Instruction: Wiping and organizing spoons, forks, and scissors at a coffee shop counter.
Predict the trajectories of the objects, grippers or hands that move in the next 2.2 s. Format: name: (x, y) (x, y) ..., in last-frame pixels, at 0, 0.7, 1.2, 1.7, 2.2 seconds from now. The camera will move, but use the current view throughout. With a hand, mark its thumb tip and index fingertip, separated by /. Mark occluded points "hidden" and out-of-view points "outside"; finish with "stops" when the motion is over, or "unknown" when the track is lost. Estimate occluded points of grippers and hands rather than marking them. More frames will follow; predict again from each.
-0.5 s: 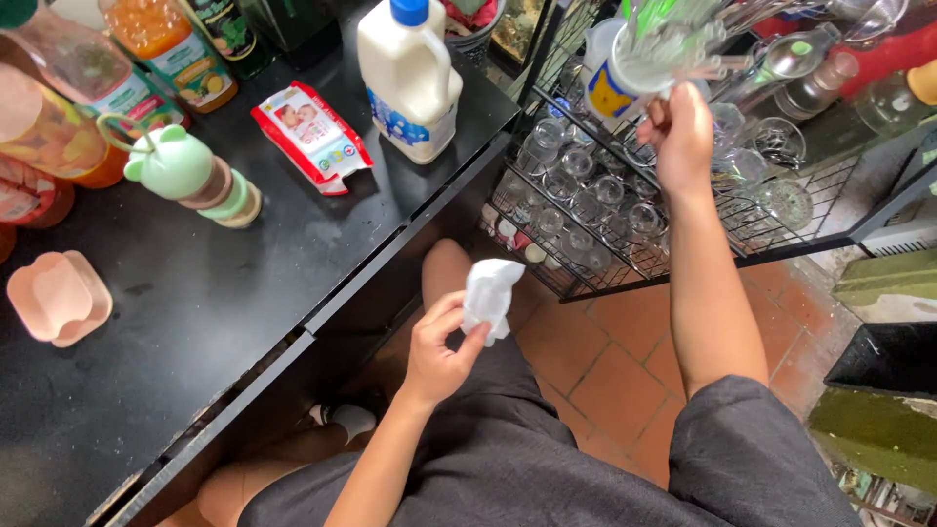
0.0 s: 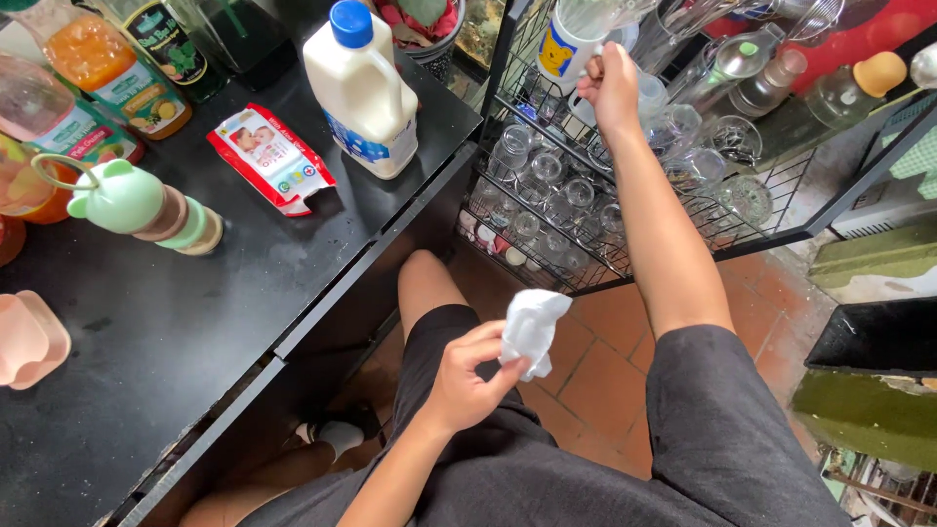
white wet wipe: (531, 329) (503, 315) (486, 313) (402, 278) (339, 346)
cartoon mug with clear straws and green scissors: (571, 40) (539, 22) (569, 25) (483, 219) (399, 317)
left hand: (526, 365)/(531, 358) (505, 345)/(505, 346) (488, 346)/(493, 341) (438, 300)/(415, 257) (438, 334)/(376, 283)
right hand: (611, 42)/(598, 62) (571, 30)/(560, 46) (606, 33)/(600, 55) (527, 226)/(494, 213) (498, 211)/(496, 217)

